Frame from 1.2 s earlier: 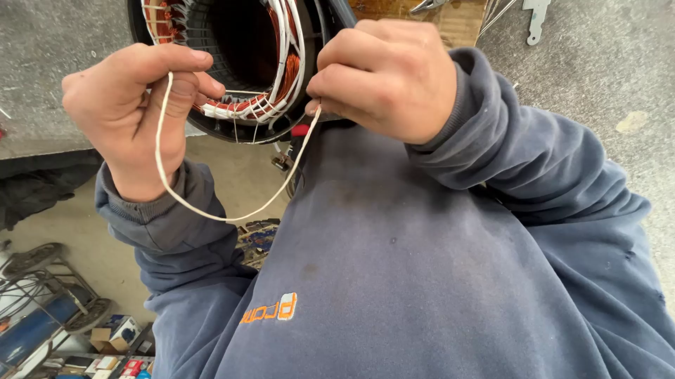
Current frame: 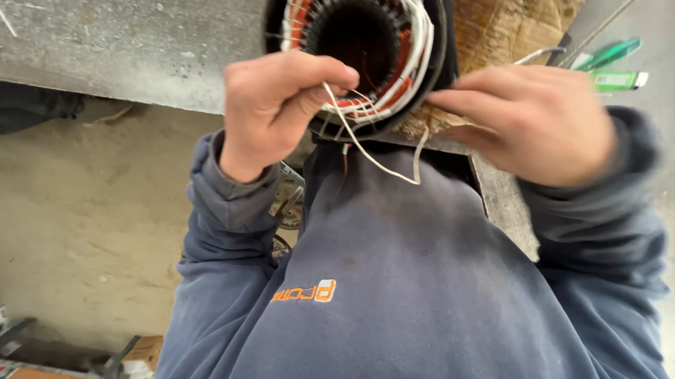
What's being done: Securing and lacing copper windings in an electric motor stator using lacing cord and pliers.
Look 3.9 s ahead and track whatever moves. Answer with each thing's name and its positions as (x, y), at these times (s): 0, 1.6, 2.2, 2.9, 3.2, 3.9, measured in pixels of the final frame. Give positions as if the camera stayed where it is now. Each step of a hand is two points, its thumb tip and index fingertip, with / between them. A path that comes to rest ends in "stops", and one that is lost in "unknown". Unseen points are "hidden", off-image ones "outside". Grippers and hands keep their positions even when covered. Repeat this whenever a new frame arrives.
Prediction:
white lacing cord: (380, 166) (503, 99) (492, 111) (533, 107) (472, 116) (412, 123)
left hand: (339, 85)/(342, 71) (375, 98)/(380, 94) (364, 79)/(359, 69) (442, 70)/(443, 57) (425, 101)/(432, 88) (420, 96)/(423, 82)
right hand: (448, 129)/(440, 96) (630, 170)/(633, 162) unknown

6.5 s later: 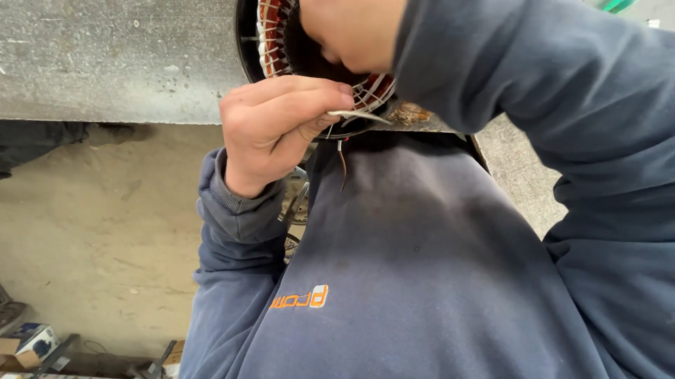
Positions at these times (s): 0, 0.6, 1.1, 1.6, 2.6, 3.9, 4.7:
white lacing cord: (356, 114) (397, 77) (429, 48) (449, 73) (429, 91) (356, 62) (379, 107)
left hand: (340, 107)/(343, 97) (397, 92)/(416, 87) (377, 92)/(390, 80) (420, 81)/(410, 83) (402, 99)/(398, 89) (346, 68)/(347, 57) (340, 89)/(347, 70)

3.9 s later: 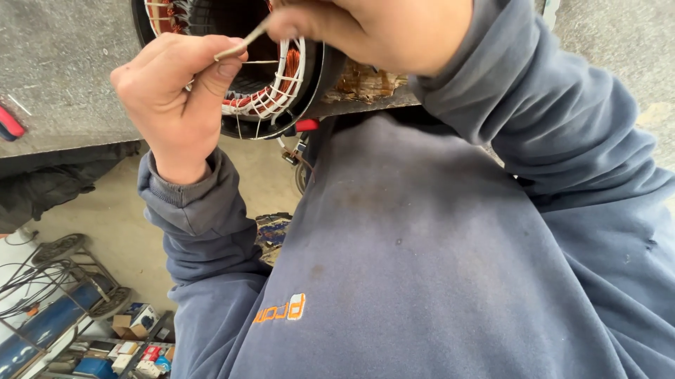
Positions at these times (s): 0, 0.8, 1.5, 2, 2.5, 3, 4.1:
white lacing cord: (245, 44) (275, 91) (266, 84) (259, 81) (268, 74) (271, 65) (274, 80)
left hand: (235, 55)/(230, 42) (227, 81)/(212, 62) (214, 82)/(201, 62) (207, 89)/(192, 67) (223, 83)/(210, 70) (225, 85)/(211, 69) (237, 94)/(228, 79)

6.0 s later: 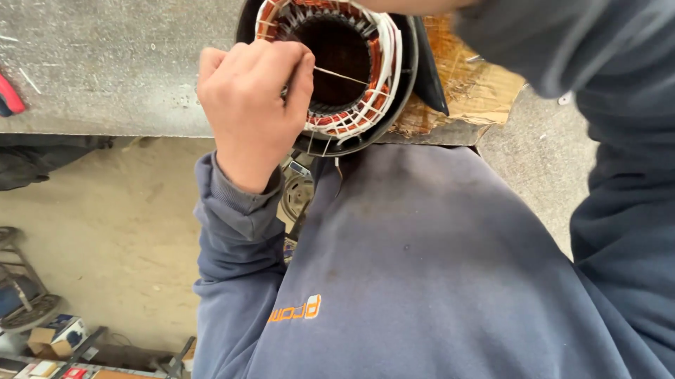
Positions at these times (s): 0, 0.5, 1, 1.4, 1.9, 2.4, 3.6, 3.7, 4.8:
white lacing cord: (337, 75) (361, 89) (336, 97) (336, 97) (293, 154) (276, 133) (275, 109) (277, 113) (288, 122)
red and blue handled cutting pliers: hidden hidden hidden hidden (308, 158) (329, 174) (309, 128) (347, 124) (558, 104)

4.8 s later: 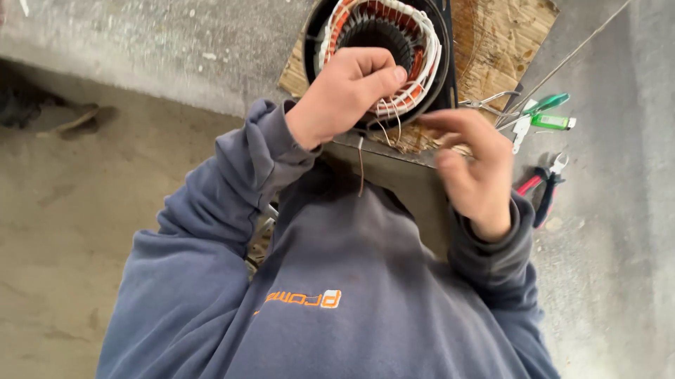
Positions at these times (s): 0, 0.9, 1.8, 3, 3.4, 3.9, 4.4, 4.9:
white lacing cord: (394, 118) (407, 149) (402, 119) (384, 100) (383, 119) (403, 145) (388, 116) (395, 140)
left hand: (402, 71)/(383, 95) (396, 137)/(389, 132) (387, 123)/(362, 113) (366, 145)/(371, 96) (371, 137)/(370, 100) (367, 117)/(369, 95) (366, 105)/(367, 92) (369, 111)/(368, 94)
right hand: (439, 145)/(435, 123) (450, 121)/(430, 166) (385, 116)/(408, 126) (416, 105)/(391, 153) (391, 175)/(384, 184) (419, 189)/(429, 155) (385, 98)/(385, 87) (406, 107)/(407, 93)

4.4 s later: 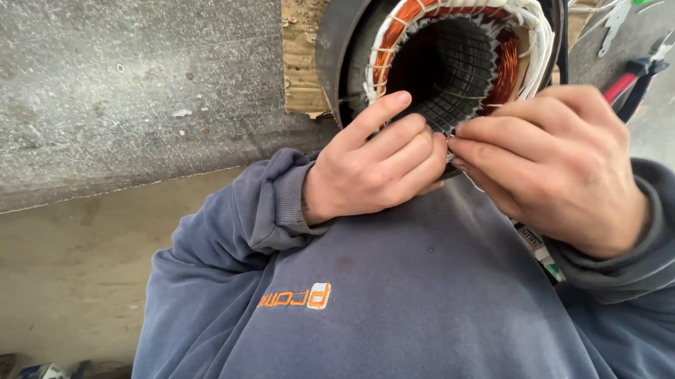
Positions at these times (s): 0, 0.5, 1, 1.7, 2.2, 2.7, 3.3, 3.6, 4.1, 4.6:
white lacing cord: (464, 172) (478, 206) (489, 202) (460, 157) (471, 194) (459, 168) (440, 180) (473, 193) (524, 169) (505, 179)
left hand: (430, 155)/(429, 137) (435, 161)/(431, 139) (435, 165)/(432, 140) (434, 168)/(430, 142) (431, 164)/(430, 145) (439, 164)/(432, 131) (434, 170)/(429, 135) (439, 168)/(435, 135) (438, 172)/(433, 137) (445, 171)/(441, 127)
right hand: (458, 152)/(457, 140) (488, 157)/(492, 148) (471, 152)/(488, 146) (469, 156)/(509, 181) (494, 188)/(502, 188) (467, 153)/(464, 137) (467, 217)/(471, 197) (513, 231)/(492, 208) (527, 219)/(501, 211) (598, 234)/(519, 251)

